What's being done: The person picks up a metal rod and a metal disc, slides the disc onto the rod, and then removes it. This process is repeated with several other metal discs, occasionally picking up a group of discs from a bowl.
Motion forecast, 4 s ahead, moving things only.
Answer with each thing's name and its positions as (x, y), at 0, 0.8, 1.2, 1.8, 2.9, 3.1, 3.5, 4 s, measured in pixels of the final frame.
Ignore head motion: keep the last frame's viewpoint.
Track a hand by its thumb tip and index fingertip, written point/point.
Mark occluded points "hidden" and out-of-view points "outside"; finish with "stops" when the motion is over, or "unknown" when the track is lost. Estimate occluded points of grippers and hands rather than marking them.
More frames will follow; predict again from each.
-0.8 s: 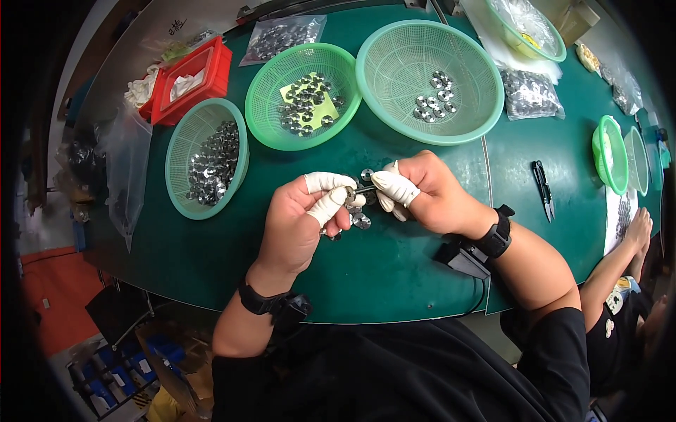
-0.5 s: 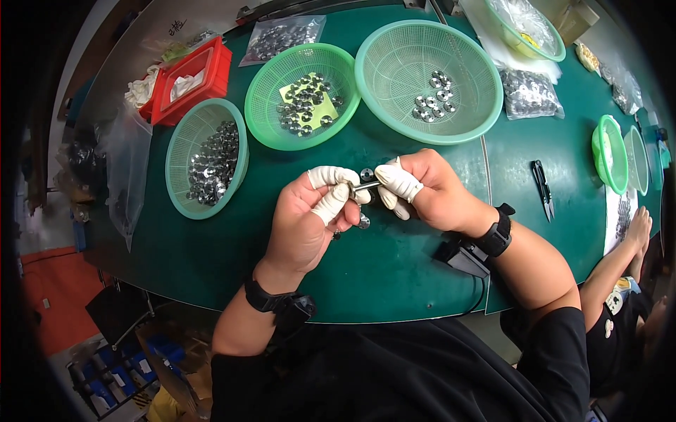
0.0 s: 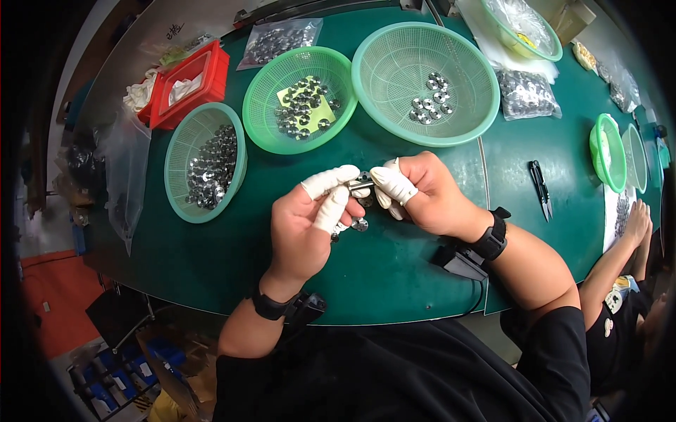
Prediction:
thin metal rod: (362, 186) (373, 199) (377, 213) hidden (367, 196) (367, 195) (367, 192) (360, 181)
left hand: (348, 193)/(352, 170) (353, 198)/(371, 177) (352, 189)/(390, 200) (368, 215)/(380, 204) (330, 208)/(339, 190) (330, 207)/(337, 194) (328, 196)/(336, 186) (340, 183)/(348, 171)
right hand: (375, 172)/(390, 205) (377, 203)/(402, 215) (400, 219)/(417, 218) (387, 216)/(405, 218) (378, 179)/(407, 209) unknown

